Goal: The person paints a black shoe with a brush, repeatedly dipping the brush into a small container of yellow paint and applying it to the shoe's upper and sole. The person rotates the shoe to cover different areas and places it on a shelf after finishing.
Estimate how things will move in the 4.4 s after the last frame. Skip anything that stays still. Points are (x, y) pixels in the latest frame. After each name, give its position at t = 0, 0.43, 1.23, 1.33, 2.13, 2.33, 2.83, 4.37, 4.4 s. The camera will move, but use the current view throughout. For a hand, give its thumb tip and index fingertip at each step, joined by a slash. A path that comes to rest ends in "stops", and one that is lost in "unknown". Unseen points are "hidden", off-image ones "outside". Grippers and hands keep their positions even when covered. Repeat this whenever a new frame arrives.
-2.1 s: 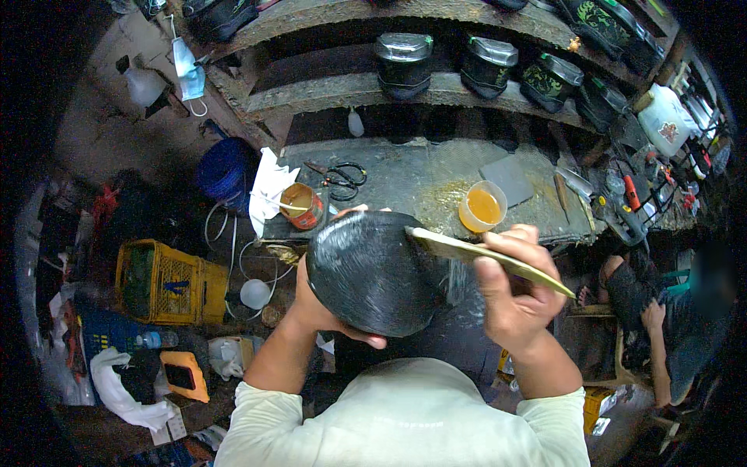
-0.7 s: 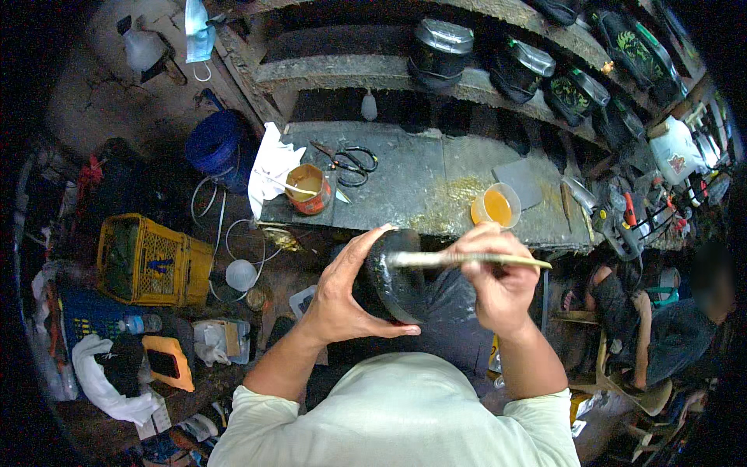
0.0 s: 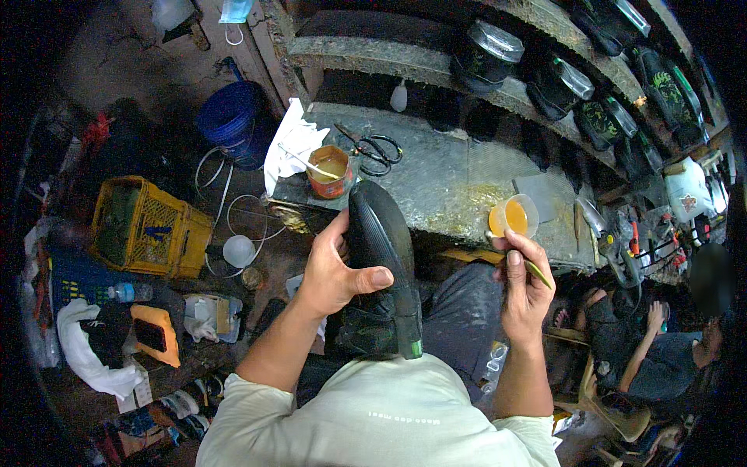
black sneaker with green accents: (381, 271) (392, 267) (395, 272) (385, 267) (432, 248) (433, 246) (375, 253) (430, 237) (429, 235)
flat brush with yellowish handle: (522, 259) (483, 247) (522, 226) (569, 227) (555, 270) (567, 302) (573, 260) (578, 281) (584, 279)
left hand: (392, 276)/(377, 211) (406, 296)/(390, 207) (415, 326)/(394, 216) (410, 329)/(384, 211) (424, 317)/(445, 315) (426, 317)/(447, 307) (408, 331)/(357, 181) (432, 325)/(468, 275) (428, 323)/(467, 272)
right hand: (504, 256)/(505, 234) (411, 323)/(462, 208) (450, 236)/(521, 153) (537, 228)/(583, 177) (482, 281)/(563, 213) (505, 325)/(580, 260) (576, 270)/(583, 255) (517, 295)/(575, 231) (530, 284)/(581, 227)

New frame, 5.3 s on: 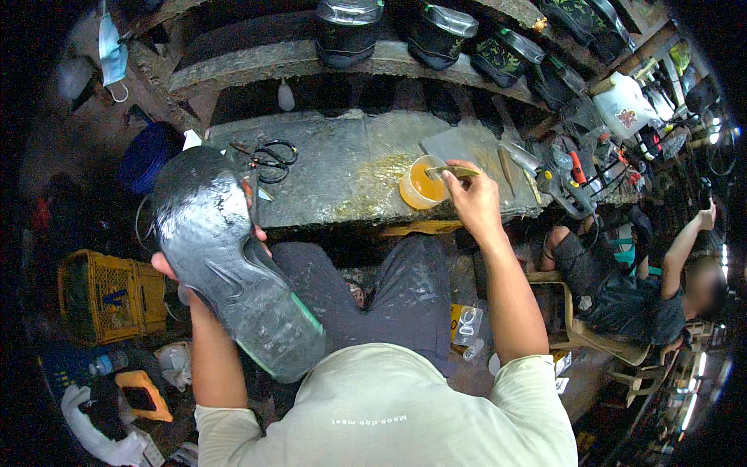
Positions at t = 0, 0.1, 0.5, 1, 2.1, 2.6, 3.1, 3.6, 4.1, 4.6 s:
black sneaker with green accents: (228, 266) (234, 267) (282, 271) (306, 276) (325, 295) (318, 304) (322, 304) (322, 304) (319, 298) (330, 292)
flat brush with yellowish handle: (451, 172) (448, 175) (469, 178) (460, 186) (442, 236) (430, 269) (435, 259) (429, 263) (446, 206) (397, 227)
left hand: (154, 259)/(228, 198) (160, 234)/(246, 196) (240, 201)/(299, 209) (282, 202)/(318, 212) (328, 208)/(350, 202) (328, 204)/(342, 202) (328, 203)/(345, 201) (328, 205)/(342, 198) (306, 189)/(352, 203) (283, 208)/(330, 208)
right hand: (446, 179)/(449, 168) (446, 175)/(449, 166) (464, 181)/(465, 169) (463, 184)/(460, 174) (425, 244)/(436, 225) (420, 268)/(418, 259) (418, 268)/(422, 245) (424, 264)/(412, 254) (439, 220)/(443, 189) (399, 226)/(393, 203)

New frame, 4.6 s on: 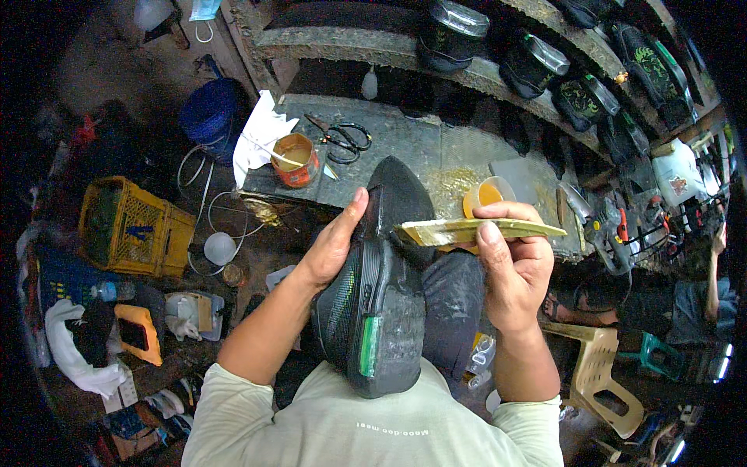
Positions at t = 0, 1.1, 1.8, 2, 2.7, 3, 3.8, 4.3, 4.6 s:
black sneaker with green accents: (378, 283) (385, 277) (387, 275) (388, 276) (391, 272) (391, 271) (395, 268) stops
flat brush with yellowish handle: (479, 231) (489, 246) (502, 248) (501, 251) (508, 254) (510, 260) (515, 266) (514, 277) (514, 284)
left hand: (356, 188)/(398, 201) (360, 186)/(399, 194) (357, 188)/(390, 191) (356, 186)/(389, 187) (359, 181)/(395, 185) (357, 179)/(393, 180) (355, 175)/(394, 177) (345, 168)/(390, 173) (339, 166)/(387, 170)
right hand: (482, 231)/(479, 208) (485, 248)/(480, 226) (501, 252)/(497, 229) (498, 255)/(495, 233) (506, 258)/(504, 235) (507, 263)/(504, 240) (513, 269)/(514, 245) (510, 278)/(509, 255) (509, 284)/(511, 262)

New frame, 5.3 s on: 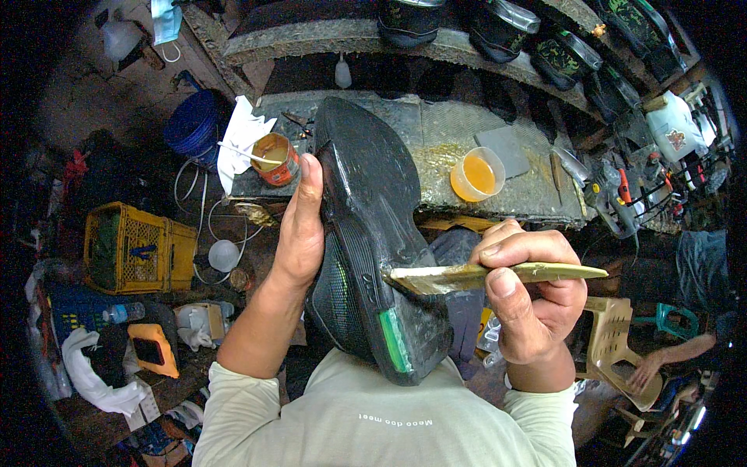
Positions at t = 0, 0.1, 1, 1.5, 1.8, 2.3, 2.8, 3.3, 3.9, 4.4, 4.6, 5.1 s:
black sneaker with green accents: (373, 248) (373, 247) (373, 248) (364, 233) (357, 236) (336, 240) (330, 230) (348, 224) (373, 221) (386, 216) (390, 214) (392, 210)
flat brush with yellowish handle: (495, 276) (495, 278) (503, 288) (524, 264) (541, 241) (549, 191) (522, 169) (514, 190) (528, 234) (502, 242) (500, 240) (491, 247)
left hand: (297, 156)/(357, 157) (297, 156)/(357, 159) (294, 153)/(352, 153) (324, 157)/(330, 131) (303, 138)/(349, 145) (282, 214)/(350, 210) (292, 213)/(311, 190) (366, 233)/(344, 138) (385, 257)/(365, 138) (393, 265)/(371, 137) (395, 267)/(374, 137) (398, 266)/(379, 135)
right hand: (484, 280)/(486, 253) (484, 283)/(486, 255) (498, 295)/(498, 268) (540, 276)/(540, 249) (554, 254)/(557, 224) (544, 195)/(545, 182) (514, 171)/(514, 164) (513, 191)/(511, 184) (512, 235)/(520, 225) (494, 247)/(493, 226) (494, 245)/(491, 225) (478, 251)/(482, 226)

